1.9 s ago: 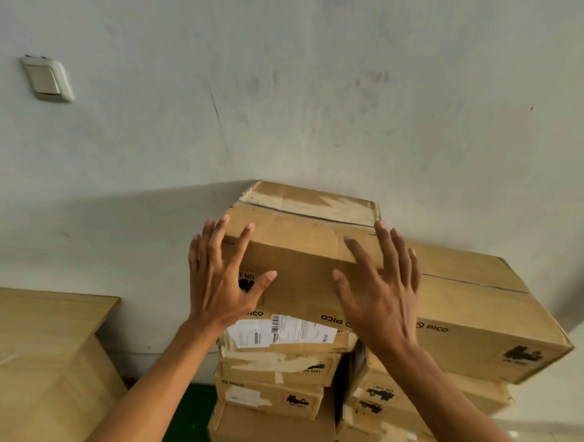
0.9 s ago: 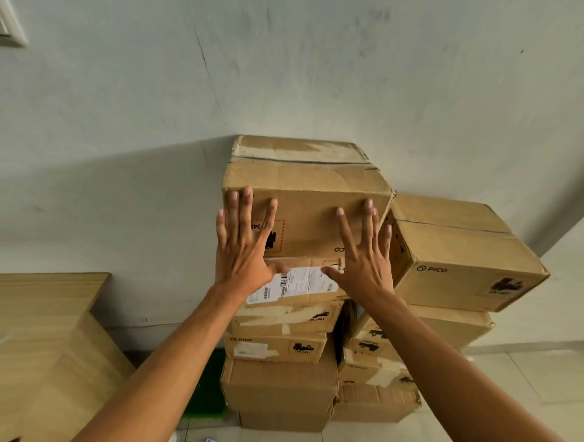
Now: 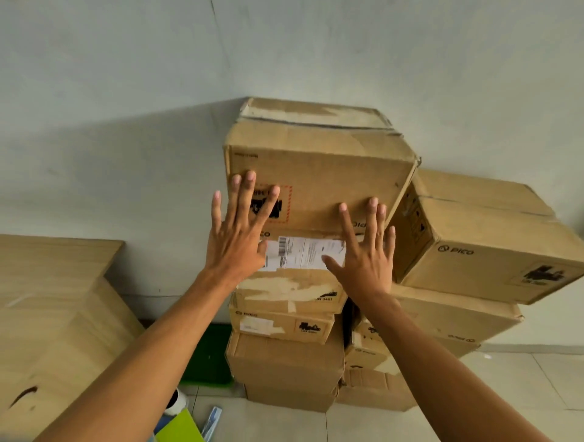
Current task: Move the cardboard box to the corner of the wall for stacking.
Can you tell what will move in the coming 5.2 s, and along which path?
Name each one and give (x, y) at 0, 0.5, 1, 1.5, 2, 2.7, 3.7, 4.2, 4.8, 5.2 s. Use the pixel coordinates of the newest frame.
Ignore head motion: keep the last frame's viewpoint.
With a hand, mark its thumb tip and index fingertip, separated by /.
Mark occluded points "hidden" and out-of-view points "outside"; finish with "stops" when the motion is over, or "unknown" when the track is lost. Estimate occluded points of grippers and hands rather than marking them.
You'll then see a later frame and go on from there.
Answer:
dented PICO cardboard box with upside-down logo: (447, 314) (447, 314) (447, 314) (447, 314) (447, 314) (447, 314) (447, 314) (447, 314) (447, 314) (436, 307)
cardboard box with large torn patch: (290, 292) (290, 292) (288, 301) (289, 301) (291, 298) (321, 309) stops
left hand: (265, 245)/(268, 188) (273, 303)/(233, 267) (265, 299)/(238, 285) (265, 302)/(237, 283) (263, 308)/(239, 295) (273, 349)/(254, 329) (266, 352)/(243, 326) (299, 355)/(280, 328) (411, 355)/(403, 325) (428, 298)/(420, 271)
right hand: (323, 260)/(351, 206) (302, 302)/(325, 270) (294, 312)/(320, 286) (309, 323)/(324, 305) (316, 317)/(329, 304) (313, 349)/(315, 333) (312, 356)/(320, 340) (317, 369)/(331, 349) (439, 350)/(486, 341) (449, 309)/(502, 290)

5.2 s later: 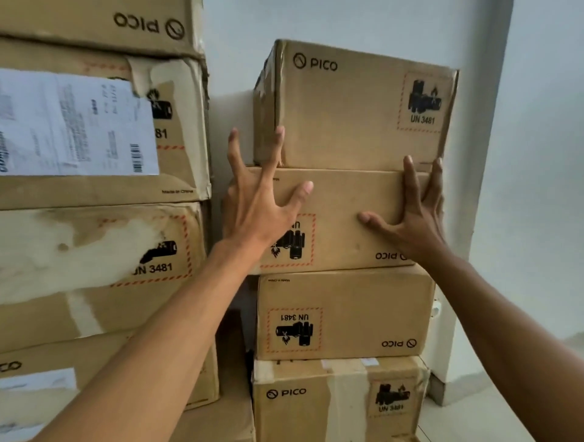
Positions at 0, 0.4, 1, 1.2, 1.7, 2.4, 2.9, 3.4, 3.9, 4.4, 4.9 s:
PICO cardboard box with upside-down logo: (345, 314) (345, 314) (345, 314) (345, 314) (345, 314) (337, 303) (344, 298) (335, 293) (343, 286) stops
left hand: (317, 183)/(280, 125) (319, 178)/(286, 135) (322, 183)/(273, 132) (315, 185)/(270, 136) (331, 227)/(303, 184) (327, 303)/(307, 258) (352, 357)/(323, 302) (344, 335)/(324, 298) outside/(318, 376) outside/(313, 371) outside
right hand: (363, 215)/(410, 157) (373, 206)/(434, 154) (378, 204)/(413, 153) (381, 205)/(415, 155) (382, 348)/(402, 301) (369, 304)/(390, 263) (375, 344)/(380, 312) (369, 331)/(375, 299) (371, 431)/(409, 371) (369, 437)/(407, 395) outside

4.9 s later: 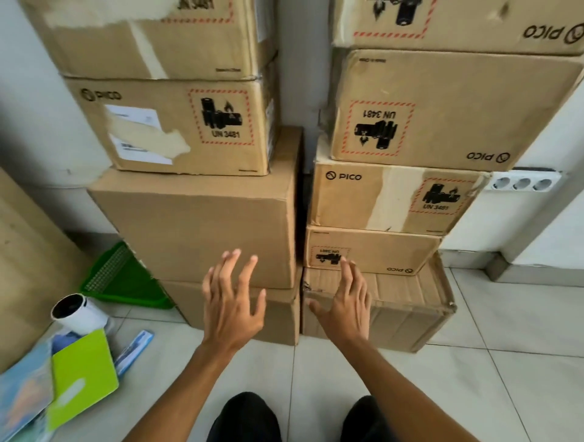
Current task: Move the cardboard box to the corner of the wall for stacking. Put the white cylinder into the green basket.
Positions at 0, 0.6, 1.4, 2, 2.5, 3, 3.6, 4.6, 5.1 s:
left hand: (261, 289)/(248, 253) (263, 295)/(247, 255) (183, 222)/(132, 189) (175, 221)/(132, 186) (191, 207)/(145, 137) (210, 153)/(153, 75) (105, 93)/(4, 26) (11, 205)/outside (11, 291)/outside
right hand: (306, 297)/(347, 257) (285, 306)/(317, 275) (248, 232)/(270, 196) (232, 220)/(266, 170) (290, 211)/(346, 123) (339, 163)/(391, 69) (250, 135)/(291, 55) (27, 216)/(35, 154) (29, 288)/(29, 241)

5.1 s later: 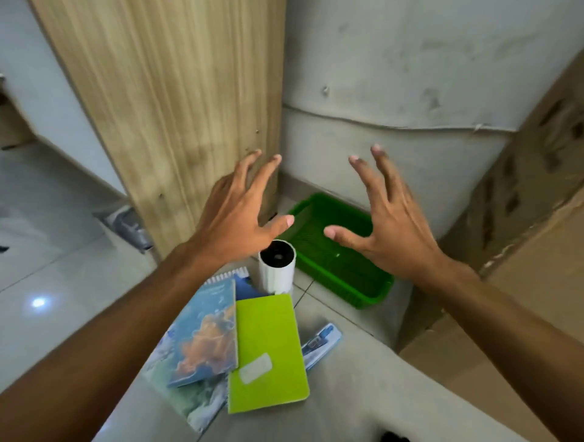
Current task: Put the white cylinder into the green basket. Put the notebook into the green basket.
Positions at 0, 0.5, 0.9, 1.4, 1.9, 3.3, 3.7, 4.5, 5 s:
white cylinder with black top: (277, 267) (277, 267) (277, 267) (272, 264) (297, 206) (321, 210) stops
teal notebook with orange cloud cover: (205, 333) (205, 333) (205, 333) (205, 333) (205, 333) (205, 333) (205, 333) (203, 325) (197, 324)
left hand: (291, 218)/(275, 156) (253, 269)/(240, 215) (260, 270)/(249, 215) (240, 280)/(241, 228) (260, 251)/(260, 200) (235, 266)/(234, 249) (250, 247)/(247, 227) (212, 290)/(204, 279) (192, 301)/(164, 297)
right hand: (327, 226)/(356, 155) (284, 258)/(300, 201) (279, 284)/(287, 220) (263, 281)/(276, 237) (291, 207)/(311, 179) (311, 222)/(327, 190) (314, 212)/(322, 196) (243, 294)/(247, 276) (226, 297)/(227, 279)

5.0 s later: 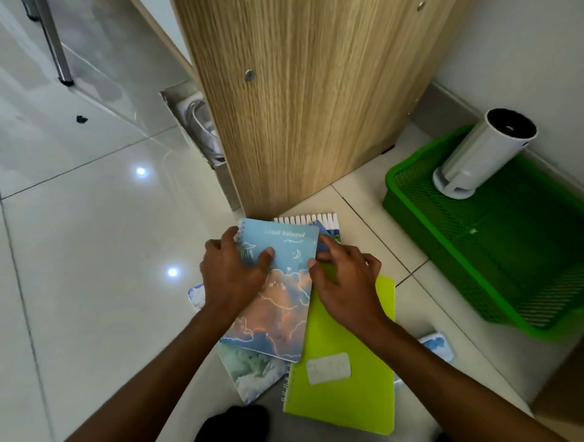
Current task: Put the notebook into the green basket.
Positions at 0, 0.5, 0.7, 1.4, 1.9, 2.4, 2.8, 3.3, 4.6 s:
teal notebook with orange cloud cover: (272, 290) (343, 347) (343, 352) (452, 281) (539, 250) (510, 243) (524, 250) (529, 252) (523, 257)
lime green notebook: (342, 357) (400, 418) (398, 422) (502, 202) outside (574, 251) (496, 217) hidden hidden
blue spiral notebook: (321, 237) (321, 237) (321, 237) (321, 237) (321, 237) (321, 237) (321, 237) (321, 237) (357, 243)
left hand: (269, 247)/(237, 229) (335, 297)/(304, 274) (337, 306)/(304, 273) (420, 243)/(403, 200) (413, 216)/(407, 182) (367, 229)/(367, 204) (349, 224)/(352, 204) (349, 220)/(353, 200) (299, 239)/(297, 215)
right hand: (314, 259)/(319, 231) (377, 309)/(390, 288) (375, 320)/(390, 296) (495, 257)/(547, 227) outside (468, 239)/(473, 215) (468, 237)/(488, 235) (462, 242)/(468, 229) (413, 219)/(416, 234)

